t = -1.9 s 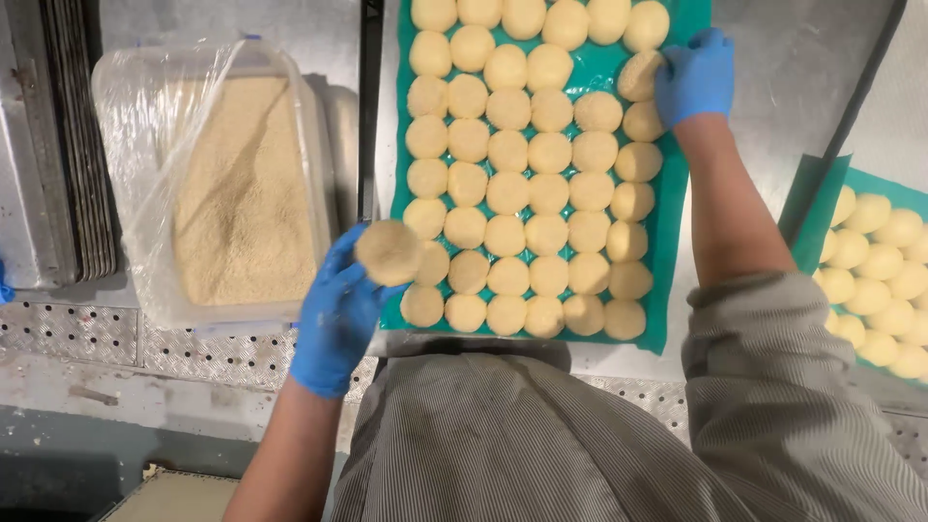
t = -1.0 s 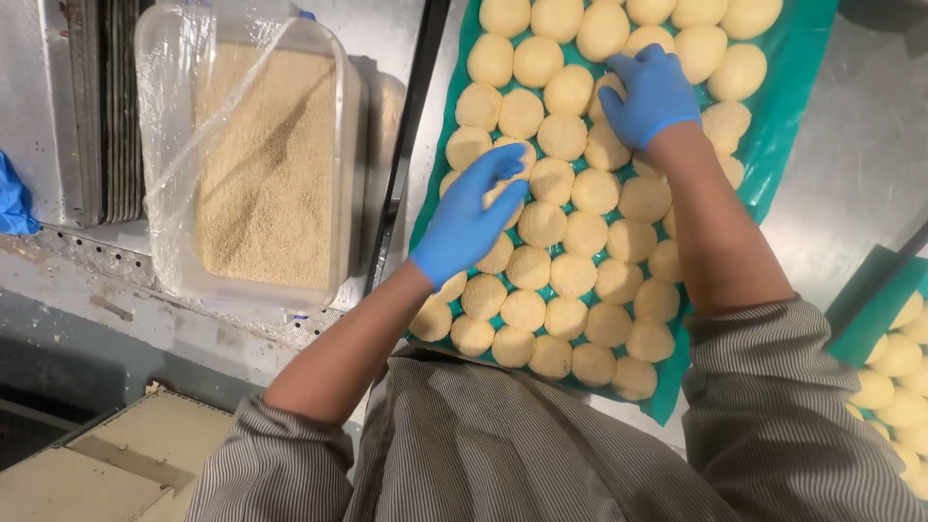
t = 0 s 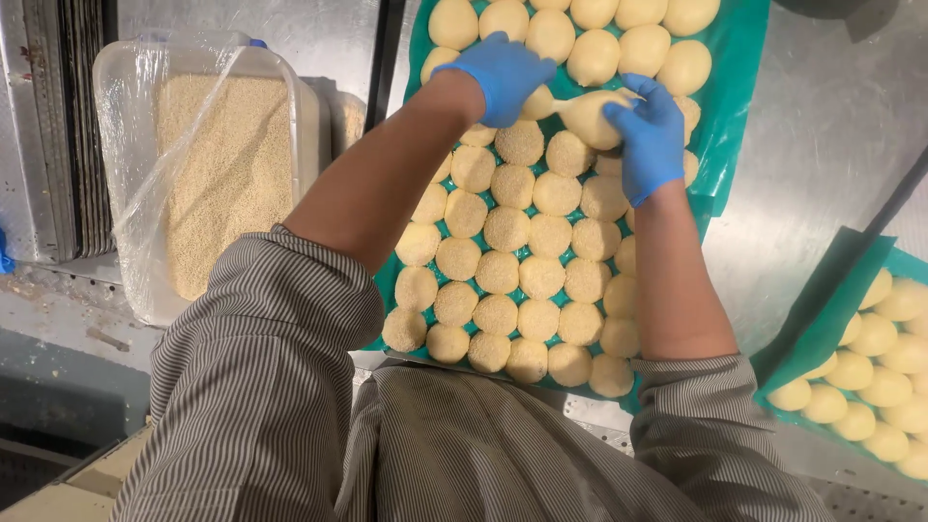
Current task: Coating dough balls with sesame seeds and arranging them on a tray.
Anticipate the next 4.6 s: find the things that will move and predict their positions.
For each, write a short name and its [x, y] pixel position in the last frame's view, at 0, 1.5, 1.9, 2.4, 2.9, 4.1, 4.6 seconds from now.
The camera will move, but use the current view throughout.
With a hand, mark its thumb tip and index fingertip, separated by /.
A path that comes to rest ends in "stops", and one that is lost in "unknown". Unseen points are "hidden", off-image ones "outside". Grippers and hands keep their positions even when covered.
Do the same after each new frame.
dough ball: [594, 117] [212, 294] [489, 134] [524, 117] hidden hidden hidden
dough ball: [534, 101] [254, 258] [191, 289] [346, 241] [539, 70] hidden hidden
dough ball: [439, 65] [439, 65] [439, 65] [439, 65] hidden hidden [489, 58]
dough ball: [472, 86] [472, 86] [472, 86] [472, 86] hidden [515, 67] [532, 50]
left hand: [509, 103]/[540, 77] [268, 263]/[261, 246] [171, 297]/[196, 259] [320, 243]/[343, 208] [499, 89]/[510, 57] [494, 69]/[472, 47] [472, 64]/[476, 9]
right hand: [607, 112]/[625, 86] [298, 247]/[296, 237] [550, 108]/[546, 85] [531, 127]/[540, 99] [531, 85]/[549, 48] [502, 75]/[528, 68] [538, 53]/[530, 20]

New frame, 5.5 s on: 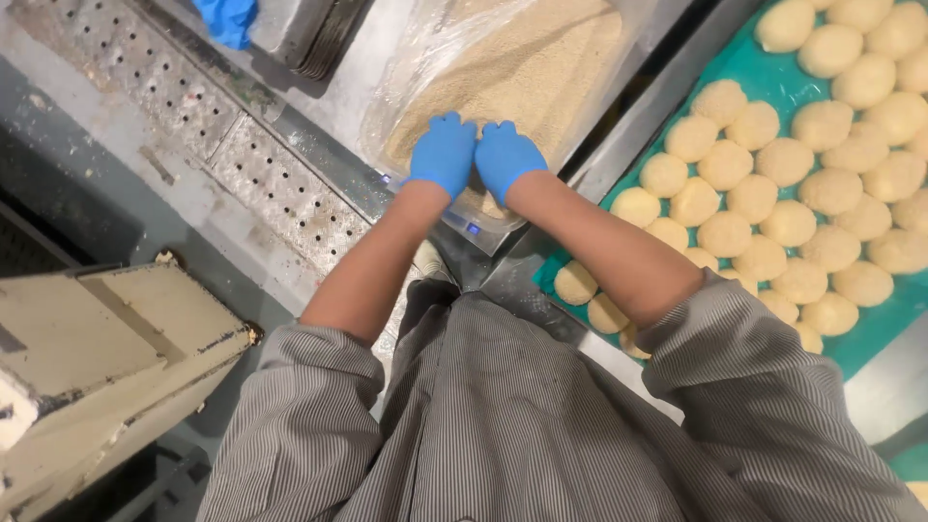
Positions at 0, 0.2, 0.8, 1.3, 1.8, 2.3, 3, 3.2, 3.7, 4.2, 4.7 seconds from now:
dough ball: [515, 145] [457, 157] [735, 90] [741, 86] [748, 81] [754, 76] stops
dough ball: [631, 126] [574, 132] [777, 113] hidden hidden hidden [796, 103] stops
dough ball: [784, 25] [784, 25] [784, 25] [784, 25] hidden hidden outside [576, 55] [450, 144] [472, 125] [505, 96]
dough ball: [829, 48] [829, 48] [829, 48] [818, 67] [827, 74] [837, 80] [807, 77] outside [530, 102] [562, 77] [597, 50]
left hand: [464, 146]/[467, 133] [457, 164]/[460, 143] [710, 84]/[736, 61] [729, 84]/[744, 66] [748, 83]/[766, 55] [732, 74]/[767, 54] outside [545, 40]/[572, 28] [454, 153]/[452, 130] [445, 147]/[447, 137] [468, 95]/[484, 68]
right hand: [494, 168]/[484, 145] [593, 128]/[585, 106] [759, 112]/[775, 87] [776, 103]/[783, 84] [768, 95]/[780, 79] [794, 106]/[813, 80] [794, 100]/[803, 66] [858, 47]/[896, 20] [541, 106]/[540, 87] [491, 138]/[488, 130] [605, 35]/[573, 33]

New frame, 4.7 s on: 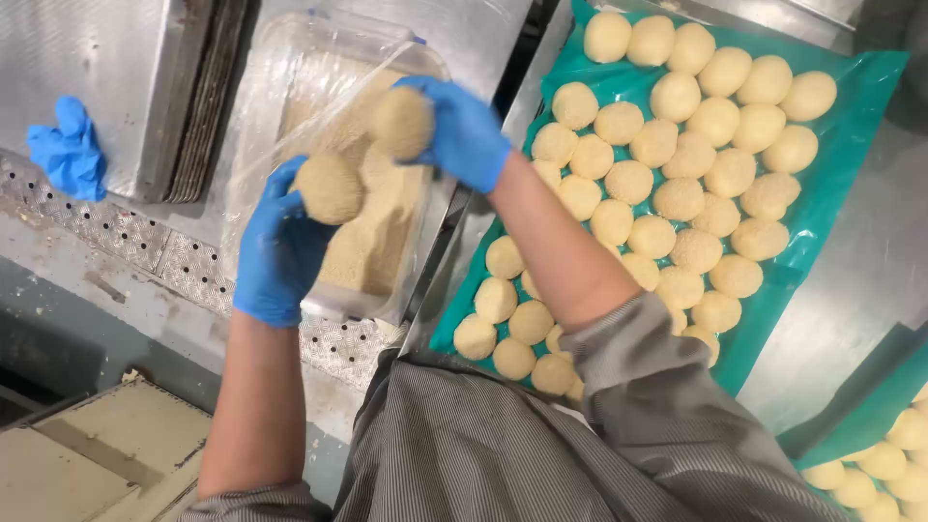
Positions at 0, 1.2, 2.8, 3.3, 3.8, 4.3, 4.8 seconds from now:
dough ball: [329, 188] [644, 22] stops
dough ball: [402, 122] [691, 40] stops
dough ball: [606, 36] [606, 36] hidden [374, 177] [359, 199] [376, 189] [397, 177]
dough ball: [651, 41] [661, 39] [704, 11] outside outside outside [682, 16]
left hand: [302, 192]/[315, 158] outside/[575, 7] unknown
right hand: [427, 89]/[399, 93] [664, 35]/[664, 12] [722, 1]/[719, 3] outside outside [418, 158]/[406, 143] [697, 13]/outside

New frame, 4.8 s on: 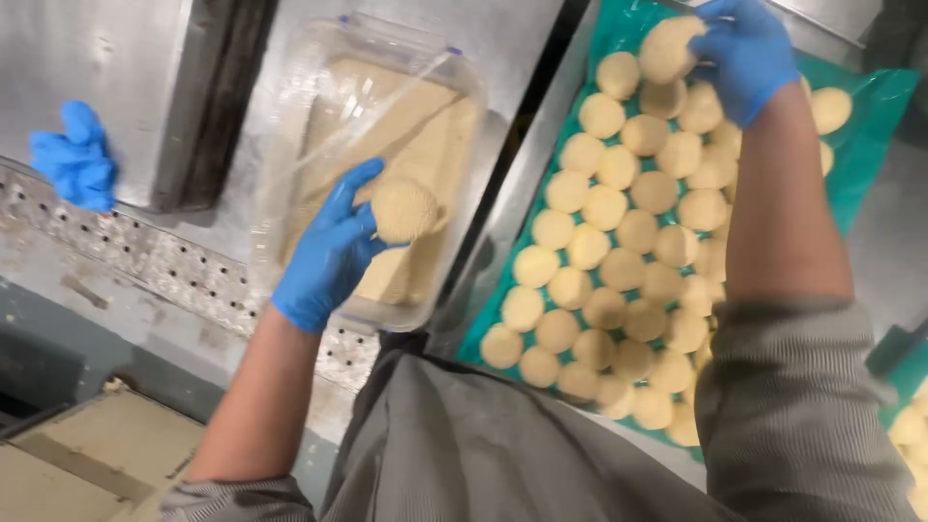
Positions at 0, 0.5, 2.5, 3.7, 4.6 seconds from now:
dough ball: [403, 210] outside [616, 100] stops
dough ball: [671, 48] [654, 37] [666, 114] stops
dough ball: hidden hidden hidden [373, 224] [338, 303]
dough ball: hidden hidden hidden [423, 181] [645, 113]
left hand: [376, 209]/[384, 170] [651, 6]/outside [638, 283]/[633, 231] [379, 236]/[366, 210] [307, 307]/[324, 274]
right hand: [686, 46]/[691, 17] [645, 56]/[667, 14] [775, 129]/[746, 119] [419, 189]/[426, 181] [661, 95]/[653, 90]

